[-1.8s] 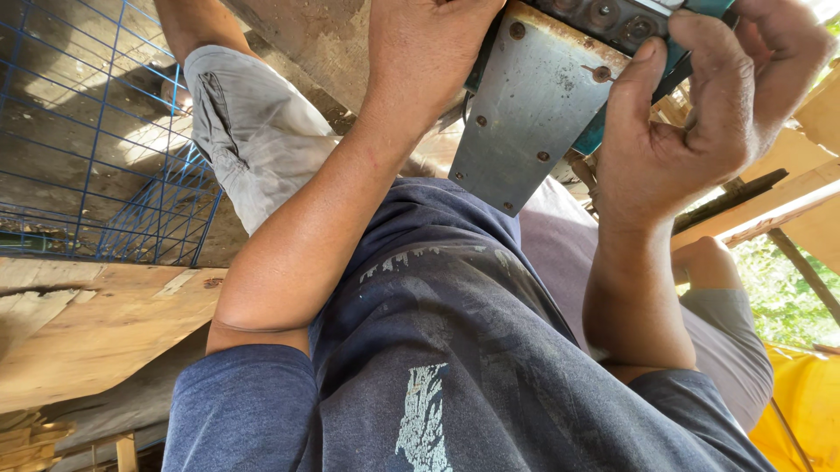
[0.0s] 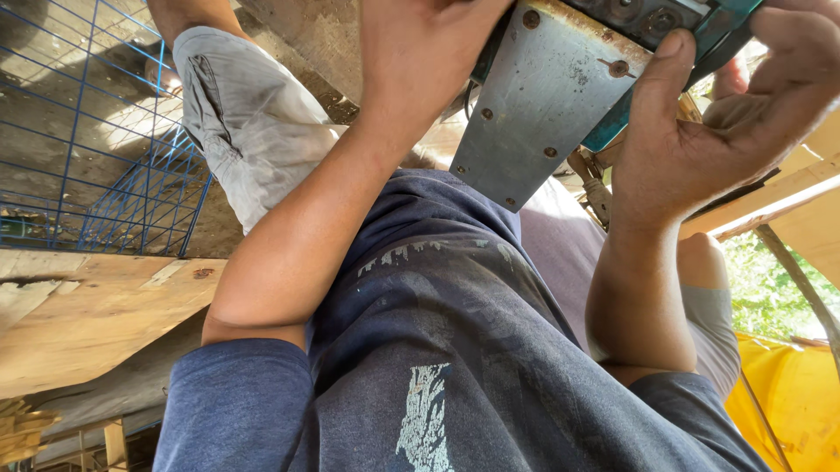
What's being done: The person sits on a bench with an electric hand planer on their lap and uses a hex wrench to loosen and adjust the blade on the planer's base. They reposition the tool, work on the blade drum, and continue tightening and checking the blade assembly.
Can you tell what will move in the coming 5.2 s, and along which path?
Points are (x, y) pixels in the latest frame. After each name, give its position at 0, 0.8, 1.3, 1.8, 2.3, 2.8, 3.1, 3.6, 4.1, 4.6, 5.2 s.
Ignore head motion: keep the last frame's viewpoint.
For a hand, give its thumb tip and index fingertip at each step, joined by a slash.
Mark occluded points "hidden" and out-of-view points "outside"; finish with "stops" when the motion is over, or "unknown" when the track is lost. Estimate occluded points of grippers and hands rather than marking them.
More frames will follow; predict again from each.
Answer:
teal electric hand planer: (584, 55) (593, 62) (599, 62) (601, 56) (604, 52) (603, 54) (600, 50) (608, 48) stops
metal T-handle socket wrench: hidden (479, 67) (499, 66) (503, 50) (486, 35) (500, 27) (502, 30) outside outside hidden hidden
left hand: outside/(480, 3) (484, 29)/(532, 86) (560, 3)/(553, 36) (535, 21)/(526, 6) (484, 12)/(536, 39) (520, 28)/(510, 2) outside outside/(506, 5) outside/(478, 11) outside/(480, 8) outside/(481, 7)
right hand: (675, 54)/(754, 29) (685, 55)/outside (695, 37)/outside (689, 39)/outside (682, 42)/outside (683, 39)/outside (685, 47)/outside (712, 38)/outside (772, 41)/outside (735, 37)/outside (715, 43)/outside

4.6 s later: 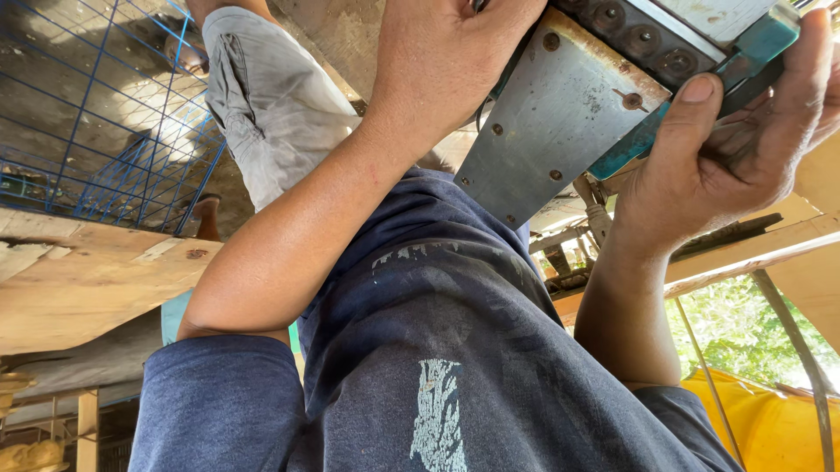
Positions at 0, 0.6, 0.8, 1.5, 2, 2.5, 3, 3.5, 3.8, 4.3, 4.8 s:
teal electric hand planer: (604, 81) (602, 85) (602, 88) (603, 90) (601, 89) (619, 91) (612, 89) (608, 92) (612, 90) stops
metal T-handle socket wrench: hidden hidden hidden hidden (452, 101) (497, 87) (495, 78) (561, 48) (483, 67) (516, 91) (504, 90)
left hand: outside/(495, 34) outside/(497, 32) outside/(505, 30) outside/(508, 20) (483, 66)/(470, 123) (496, 64)/(532, 116) (498, 64)/(543, 103) (504, 114)/(492, 88) (504, 49)/(517, 96) (561, 69)/(539, 80) (554, 64)/(550, 52)
right hand: (708, 88)/(805, 43) (692, 91)/(802, 44) (694, 92)/(806, 39) (682, 101)/(806, 43) (682, 84)/(805, 25) (690, 83)/(803, 12) (685, 79)/(798, 11) (687, 80)/(788, 13) (687, 76)/(798, 2) (683, 85)/(798, 6) (685, 84)/(802, 10)

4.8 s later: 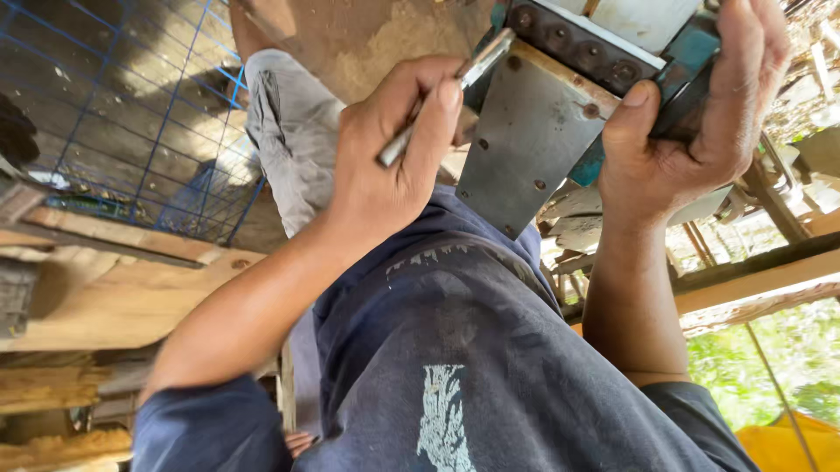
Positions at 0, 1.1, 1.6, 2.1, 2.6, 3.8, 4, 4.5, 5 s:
teal electric hand planer: (567, 92) (568, 90) (569, 91) (567, 89) (561, 96) (607, 91) (585, 98) (571, 86) (567, 85)
metal T-handle socket wrench: (436, 102) (435, 104) (458, 93) (452, 82) (507, 31) (531, 110) (535, 126) (538, 145) (537, 137)
left hand: (469, 77)/(479, 66) (457, 77)/(464, 94) (457, 71)/(502, 93) (465, 52)/(503, 82) (474, 72)/(468, 40) (554, 136)/(545, 108) (591, 133)/(556, 119) (539, 129)/(572, 138) (531, 119)/(583, 139)
right hand: (631, 85)/(738, 4) (632, 81)/outside (627, 81)/outside (626, 79)/outside (622, 84)/(715, 7) (627, 78)/(706, 11) (625, 74)/outside stops

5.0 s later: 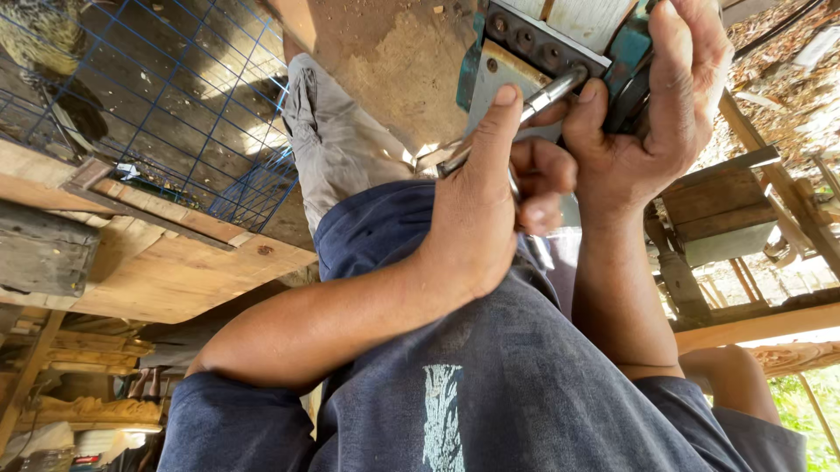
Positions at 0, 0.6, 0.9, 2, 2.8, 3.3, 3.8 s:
teal electric hand planer: (538, 81) (541, 90) (533, 94) (534, 77) (622, 38) outside (533, 120)
metal T-handle socket wrench: (505, 123) (518, 137) (410, 105) (432, 95) (399, 66) stops
try square with wooden handle: (138, 214) (138, 214) (138, 214) (138, 214) (135, 193) (192, 215) (267, 336)
left hand: (498, 106)/(549, 128) (536, 123)/(534, 91) (437, 69)/(447, 103) (435, 82)/(437, 105) (171, 191)/(158, 201) (175, 187)/(129, 187) (200, 279)/(210, 273)
right hand: (588, 74)/(661, 7) (585, 78)/(654, 17) (588, 78)/(661, 8) (585, 73)/(656, 1) (706, 60)/(744, 35) outside (626, 36)/(670, 23)

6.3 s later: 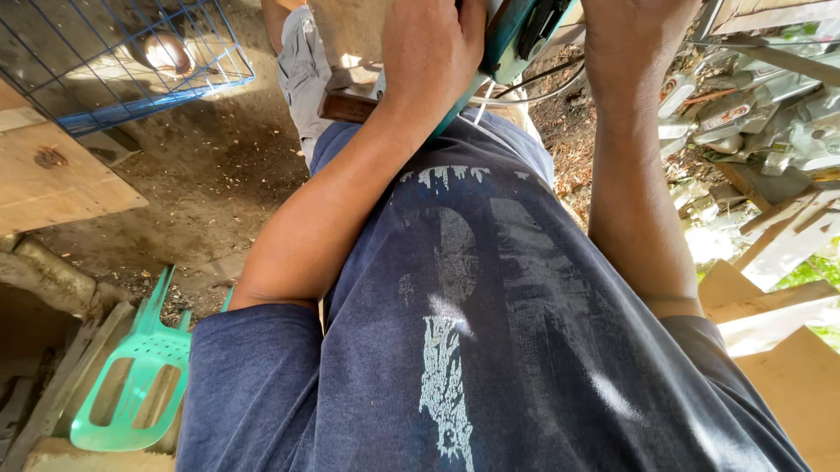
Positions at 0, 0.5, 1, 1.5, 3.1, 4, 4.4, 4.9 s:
teal electric hand planer: hidden hidden (487, 27) (484, 30) (484, 33) (502, 40) (495, 40) (487, 36)
try square with wooden handle: (354, 105) (350, 112) (340, 99) (331, 86) hidden (341, 102) (340, 101) hidden

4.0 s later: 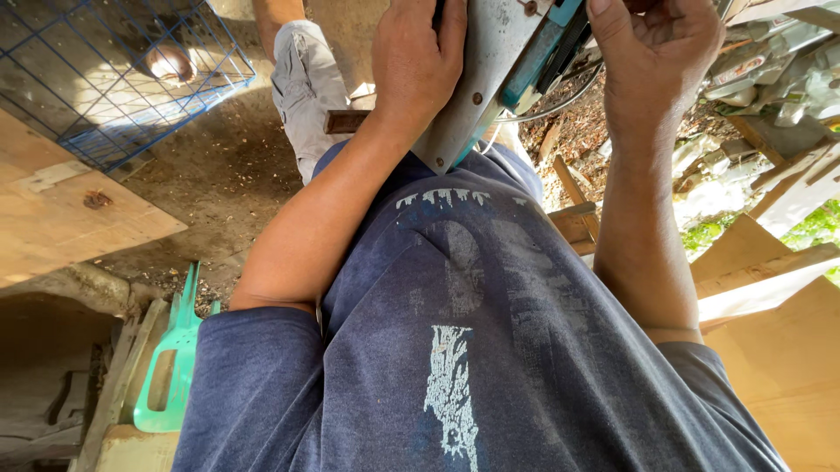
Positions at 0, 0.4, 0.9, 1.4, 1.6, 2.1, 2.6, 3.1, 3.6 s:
teal electric hand planer: (512, 55) (506, 58) (496, 53) (538, 33) (556, 29) (592, 33) (595, 56) outside outside
right hand: outside (588, 4)/outside (599, 5)/outside (648, 7)/(662, 4) (671, 3)/(685, 2) (652, 18)/(720, 6) (624, 29)/(748, 24) (635, 4)/outside outside

